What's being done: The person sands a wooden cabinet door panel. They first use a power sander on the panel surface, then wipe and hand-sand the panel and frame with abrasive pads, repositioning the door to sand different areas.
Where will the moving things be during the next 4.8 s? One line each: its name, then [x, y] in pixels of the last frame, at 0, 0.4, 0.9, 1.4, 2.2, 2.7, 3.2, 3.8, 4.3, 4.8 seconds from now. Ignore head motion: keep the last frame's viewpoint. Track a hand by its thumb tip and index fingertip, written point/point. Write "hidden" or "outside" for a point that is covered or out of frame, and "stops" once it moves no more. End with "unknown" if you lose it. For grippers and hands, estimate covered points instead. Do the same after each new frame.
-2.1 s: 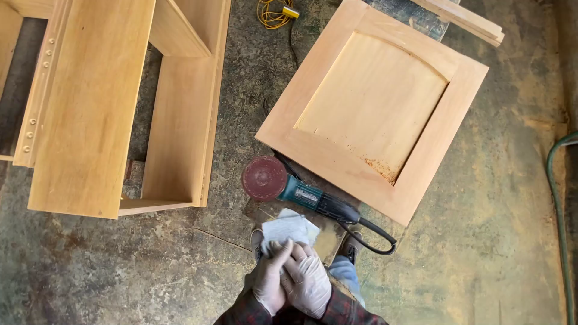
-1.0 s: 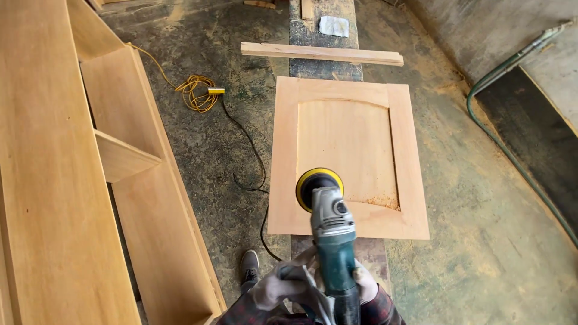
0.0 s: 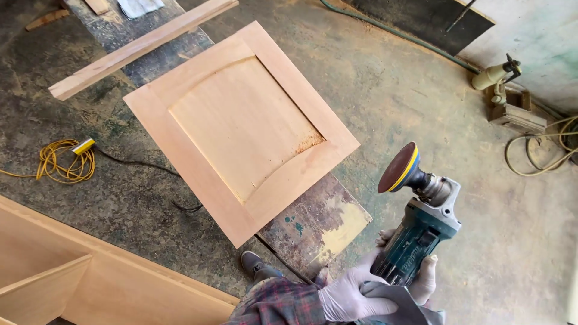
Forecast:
teal power sander with yellow disc: [420, 230] [439, 234] [450, 225] [457, 217] [438, 203] [440, 198] [445, 188] [396, 194] [407, 204] [416, 206]
bunch of gray-blue sandpaper sheets: [405, 305] [438, 313] [465, 309] [472, 292] [458, 263] [464, 262] [448, 257] [353, 255] [322, 240] [322, 240]
left hand: [384, 296]/[390, 258] [423, 315]/[424, 301] [450, 314]/[449, 300] [467, 303]/[457, 290] [449, 266]/[448, 258] [449, 267]/[453, 259] [438, 257]/[429, 224] [353, 257]/[348, 244] [376, 229]/[353, 206] [413, 211]/[407, 194]
right hand: [440, 255]/[408, 228] [460, 242]/[427, 224] [476, 228]/[435, 214] [486, 223]/[438, 199] [457, 205]/[419, 194] [468, 197]/[424, 190] [438, 222]/[419, 195] [396, 225]/[382, 204] [407, 240]/[390, 215] [409, 244]/[401, 212]

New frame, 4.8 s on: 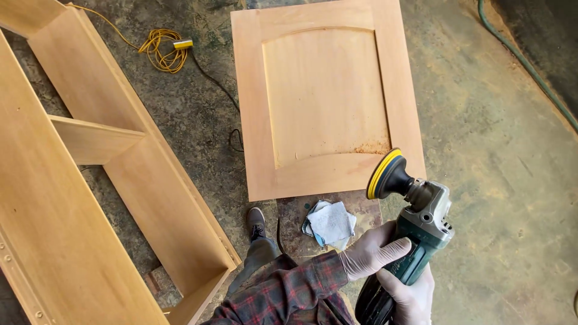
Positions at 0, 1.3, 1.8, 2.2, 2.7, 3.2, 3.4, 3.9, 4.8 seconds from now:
teal power sander with yellow disc: [415, 244] [359, 234] [355, 219] [371, 205] [367, 198] [364, 197] [362, 194] [362, 195] [350, 193]
left hand: [408, 244]/[416, 230] [341, 222]/[360, 226] [334, 204]/[358, 206] [380, 224]/[377, 208] [377, 225]/[369, 207] [374, 223]/[366, 204] [372, 221]/[365, 202] [371, 222]/[365, 202] [363, 220]/[357, 201]
right hand: [381, 272]/[397, 243] [322, 254]/[357, 247] [323, 251]/[355, 236] [341, 247]/[360, 236] [342, 238]/[358, 228] [341, 236]/[355, 226] [338, 233]/[353, 224] [338, 235]/[354, 227] [330, 234]/[348, 222]

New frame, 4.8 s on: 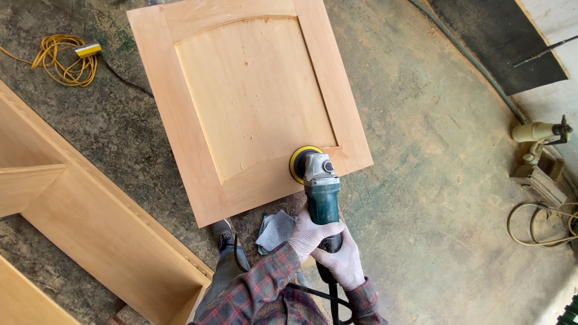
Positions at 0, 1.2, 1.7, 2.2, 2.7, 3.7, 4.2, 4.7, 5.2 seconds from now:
teal power sander with yellow disc: [322, 199] [341, 189] [340, 186] [363, 187] [333, 196] [312, 226] [369, 205] [373, 198] [308, 219]
bunch of gray-blue sandpaper sheets: [275, 231] [275, 264] [294, 247] [370, 236] [351, 240] [337, 265] [387, 244] [391, 239] [339, 262]
left hand: [340, 226]/[330, 203] [267, 251]/[270, 244] [290, 256]/[300, 239] [371, 236]/[366, 211] [353, 241]/[349, 222] [339, 266]/[334, 247] [388, 245]/[382, 225] [392, 241]/[387, 223] [340, 264]/[338, 248]
right hand: [310, 249]/[325, 228] [326, 235]/[340, 212] [324, 231]/[337, 211] [376, 222]/[367, 209] [357, 230]/[346, 218] [356, 255]/[329, 252] [385, 238]/[375, 226] [392, 230]/[379, 218] [341, 254]/[326, 248]

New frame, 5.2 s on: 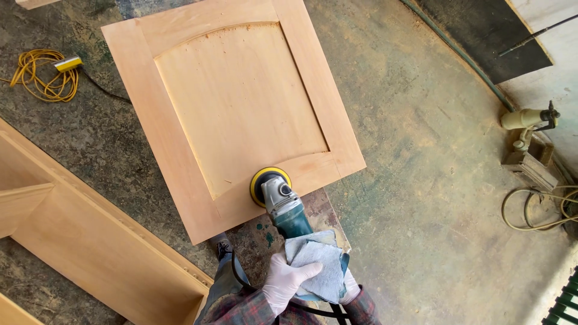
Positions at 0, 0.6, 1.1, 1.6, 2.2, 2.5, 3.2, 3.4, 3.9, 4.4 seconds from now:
teal power sander with yellow disc: [293, 222] [337, 194] [308, 214] [304, 214] [330, 196] [300, 205] [284, 212] [312, 203] [326, 191] [263, 218]
bunch of gray-blue sandpaper sheets: [318, 265] [353, 238] [327, 261] [326, 259] [351, 240] [320, 253] [303, 258] [332, 249] [344, 236] [284, 261]
left hand: [320, 267]/[318, 251] [352, 237]/[350, 221] [329, 262]/[329, 249] [327, 260]/[326, 247] [352, 241]/[349, 223] [321, 252]/[320, 238] [303, 257]/[302, 242] [333, 249]/[331, 235] [344, 238]/[342, 221] [286, 264]/[287, 251]
right hand: [332, 255]/[316, 250] [356, 230]/[350, 216] [354, 244]/[328, 242] [339, 244]/[320, 238] [369, 224]/[346, 216] [347, 230]/[325, 228] [329, 241]/[310, 240] [354, 230]/[329, 225] [352, 224]/[344, 211] [308, 243]/[289, 242]

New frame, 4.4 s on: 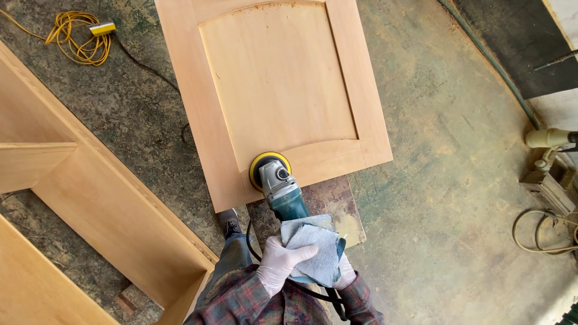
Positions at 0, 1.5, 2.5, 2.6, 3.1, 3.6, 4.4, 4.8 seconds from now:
teal power sander with yellow disc: [289, 206] [323, 207] [332, 214] [315, 218] [318, 218] [338, 212] [318, 206] [312, 212]
bunch of gray-blue sandpaper sheets: [312, 248] [342, 255] [348, 262] [333, 265] [340, 263] [365, 261] [342, 259] [341, 268]
left hand: [315, 251]/[315, 239] [342, 257]/[342, 241] [349, 263]/[349, 250] [335, 267]/[336, 253] [341, 266]/[340, 253] [367, 263]/[365, 250] [342, 260]/[342, 249] [343, 271]/[341, 256]
right hand: [328, 237]/[308, 233] [359, 242]/[337, 236] [361, 247]/[341, 239] [341, 255]/[326, 244] [343, 253]/[325, 246] [369, 248]/[345, 241] [347, 241]/[331, 230] [338, 246]/[327, 231]

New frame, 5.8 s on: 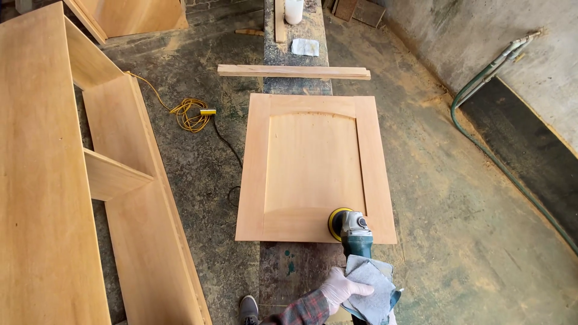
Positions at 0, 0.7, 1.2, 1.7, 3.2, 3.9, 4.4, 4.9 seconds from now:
teal power sander with yellow disc: [358, 248] [302, 236] [300, 226] [331, 230] [358, 232] [323, 247] [294, 250] [297, 272]
bunch of gray-blue sandpaper sheets: [371, 288] [296, 266] [289, 252] [316, 244] [353, 253] [317, 275] [286, 279] [286, 298]
left hand: [368, 289]/[368, 279] [294, 265]/[301, 255] [290, 250]/[297, 245] [314, 242]/[323, 240] [354, 252]/[359, 246] [317, 274]/[323, 267] [287, 277]/[295, 271] [286, 296]/[295, 289]

